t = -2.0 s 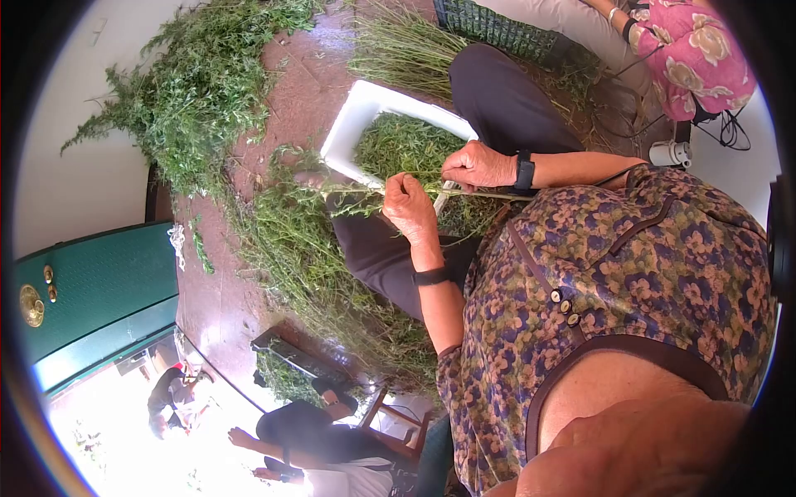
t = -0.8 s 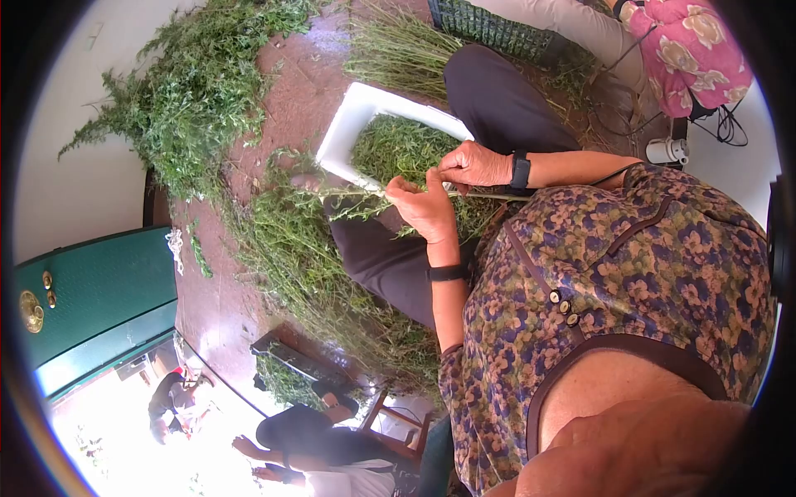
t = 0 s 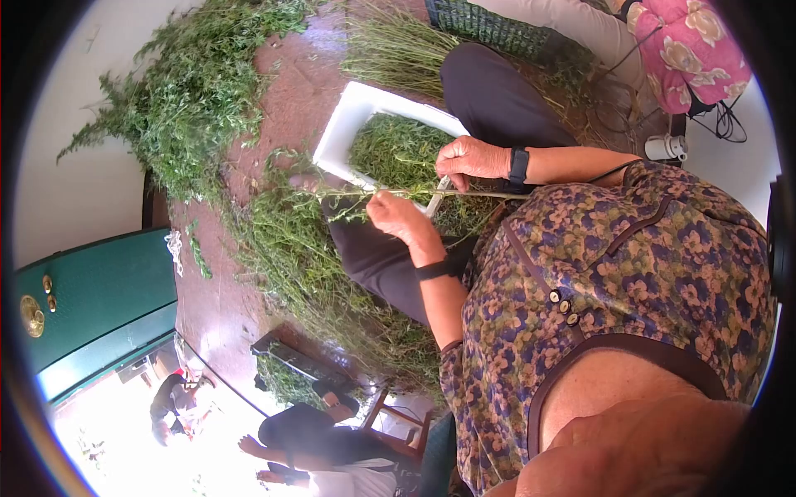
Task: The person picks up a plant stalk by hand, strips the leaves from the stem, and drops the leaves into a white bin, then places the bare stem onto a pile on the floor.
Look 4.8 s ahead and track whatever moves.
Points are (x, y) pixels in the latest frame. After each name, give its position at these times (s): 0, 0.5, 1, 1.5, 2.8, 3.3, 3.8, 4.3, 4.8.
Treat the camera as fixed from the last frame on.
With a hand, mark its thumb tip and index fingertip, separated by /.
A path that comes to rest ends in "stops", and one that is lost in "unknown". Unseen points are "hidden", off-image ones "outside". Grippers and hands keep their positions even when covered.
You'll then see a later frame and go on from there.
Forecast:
left hand: (379, 188)/(385, 190) (422, 174)/(425, 178) (418, 177)/(409, 153) (418, 171)/(410, 155) (389, 175)/(376, 167) (443, 174)/(432, 156) (446, 174)/(446, 179) (385, 185)/(386, 182) (404, 177)/(374, 166)
right hand: (438, 169)/(445, 179) (439, 172)/(448, 182) (439, 164)/(453, 176) (442, 163)/(472, 169) (454, 181)/(461, 186) (454, 184)/(458, 186) (457, 183)/(461, 187) (459, 177)/(463, 180) (457, 174)/(461, 177)

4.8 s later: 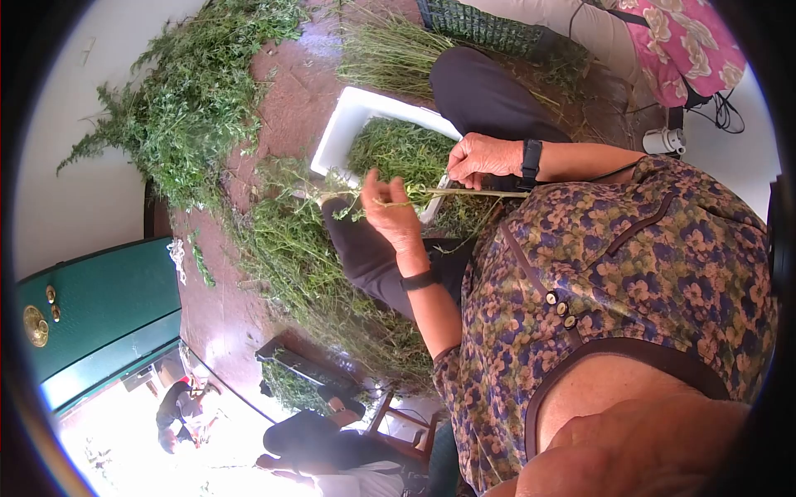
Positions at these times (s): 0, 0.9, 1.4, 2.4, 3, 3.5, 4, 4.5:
left hand: (400, 181)/(370, 172) (343, 195)/(352, 199) (416, 167)/(415, 160) (411, 170)/(414, 174) (442, 171)/(441, 162) (382, 181)/(380, 177) (430, 166)/(418, 157) (411, 168)/(413, 168)

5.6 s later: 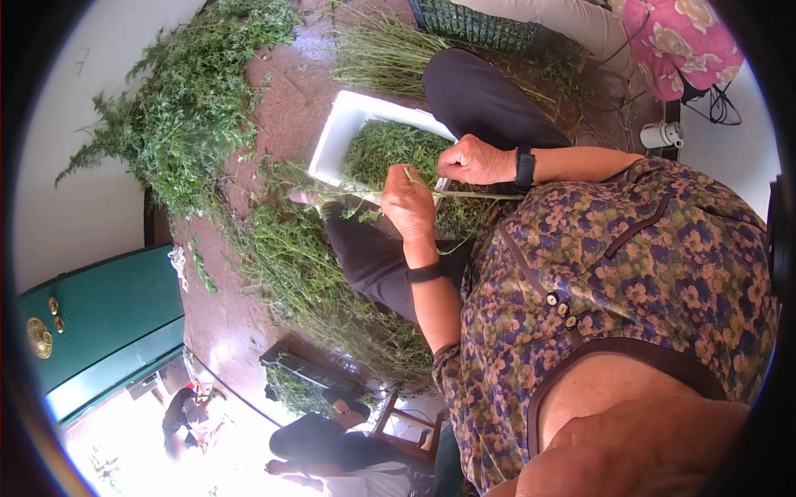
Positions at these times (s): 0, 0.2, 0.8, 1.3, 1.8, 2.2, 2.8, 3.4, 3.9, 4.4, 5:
leafy green plant stalk: (403, 193) (406, 193) (403, 195) (408, 193) (408, 192) (404, 195) (393, 190) (366, 181) (352, 171) stops
left hand: (411, 170)/(410, 170) (357, 181)/(357, 182) (424, 170)/(416, 159) (382, 175)/(374, 169) (397, 167)/(399, 167) (388, 205)/(390, 203) (427, 193)/(430, 193) (415, 206)/(400, 208) (412, 178)/(417, 184) (400, 183)/(402, 187) (414, 177)/(411, 175)
right hand: (442, 174)/(448, 173) (445, 168)/(452, 175) (442, 165)/(450, 175) (445, 166)/(452, 174) (441, 167)/(449, 176) (439, 152)/(442, 162) (460, 202)/(457, 194) (448, 188)/(451, 196) (448, 183)/(444, 177) (446, 179)/(445, 178) (458, 177)/(448, 175)

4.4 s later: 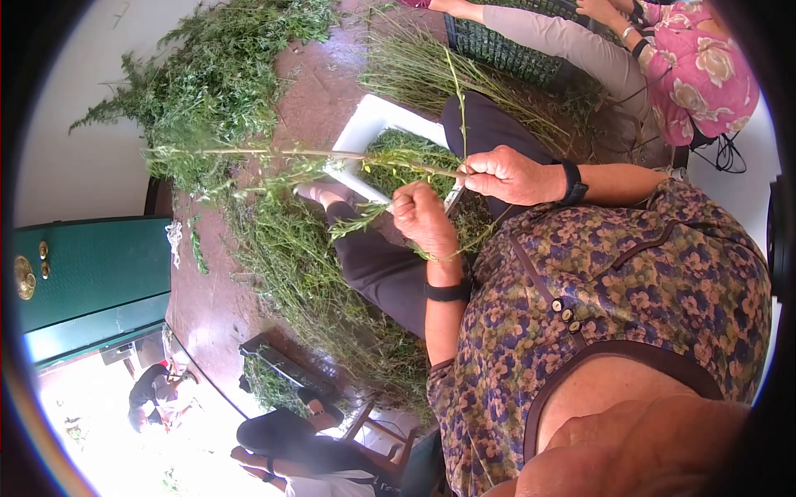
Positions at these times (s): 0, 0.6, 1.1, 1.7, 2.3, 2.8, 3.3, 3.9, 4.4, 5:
leafy green plant stalk: (379, 159) (383, 159) (386, 153) (403, 177) (405, 191) (402, 198) (404, 194) (405, 191) (413, 186) (404, 192)
left hand: (420, 184)/(422, 188) (438, 177)/(435, 175) (428, 183)/(427, 179) (447, 198)/(440, 194) (453, 198)/(451, 201) (450, 200)/(449, 199) (443, 195)/(443, 194) (407, 200)/(405, 200) (441, 179)/(440, 178) (440, 179)/(439, 180)
right hand: (467, 184)/(465, 185) (479, 185)/(469, 182) (488, 183)/(480, 183) (500, 201)/(498, 200) (462, 193)/(458, 195) (456, 203)/(464, 209) (459, 198)/(464, 205) (460, 192)/(466, 200) (464, 196)/(467, 204) (460, 191)/(463, 201)

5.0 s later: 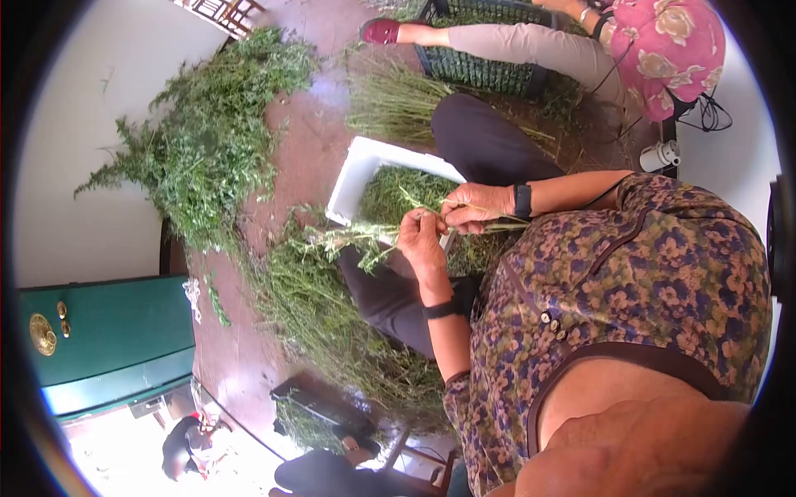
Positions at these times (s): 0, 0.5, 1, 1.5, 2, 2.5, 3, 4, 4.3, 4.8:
leafy green plant stalk: (398, 231) (408, 230) (391, 230) (404, 224) (402, 230) (403, 229) (401, 227) (407, 218) stops
left hand: (429, 213)/(428, 214) (386, 216)/(384, 211) (421, 216)/(422, 223) (413, 209)/(412, 214) (404, 214)/(407, 203) (397, 211)/(402, 215) (370, 218)/(374, 215) (420, 235)/(424, 237) (437, 223)/(439, 221) (438, 221)/(437, 221)
right hand: (448, 221)/(453, 230) (449, 215)/(461, 223) (449, 218)/(460, 226) (449, 212)/(458, 223) (450, 217)/(459, 226) (452, 218)/(462, 226) (454, 218)/(463, 227) (450, 197)/(462, 209) (449, 189)/(460, 203) (453, 212)/(454, 224)

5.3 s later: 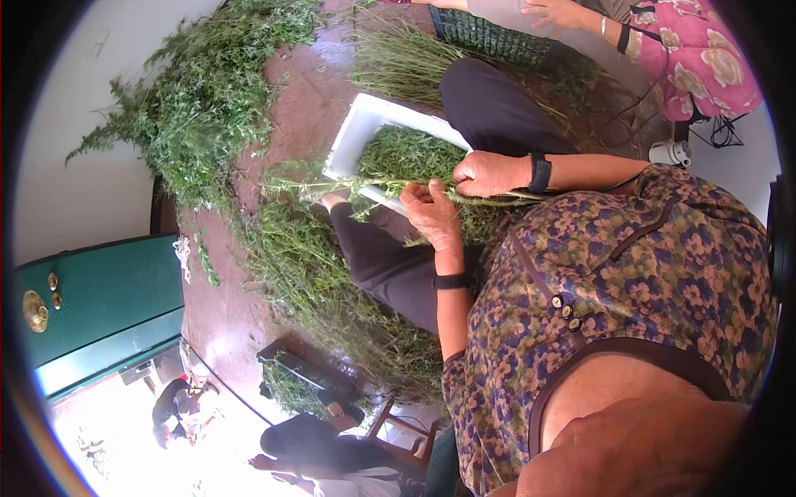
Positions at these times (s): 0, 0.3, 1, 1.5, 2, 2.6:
leafy green plant stalk: (393, 183) (390, 178) (393, 174) (406, 137) (402, 145) (397, 164)
left hand: (436, 179)/(420, 185) (433, 176)/(424, 184) (439, 185)/(440, 190) (384, 203)/(386, 201) (427, 177)/(432, 172) (428, 181)/(433, 182)
right hand: (461, 189)/(472, 190) (464, 184)/(476, 180) (462, 186)/(476, 189) (463, 150)/(467, 165) (463, 158)/(465, 173) (465, 175)/(467, 186)

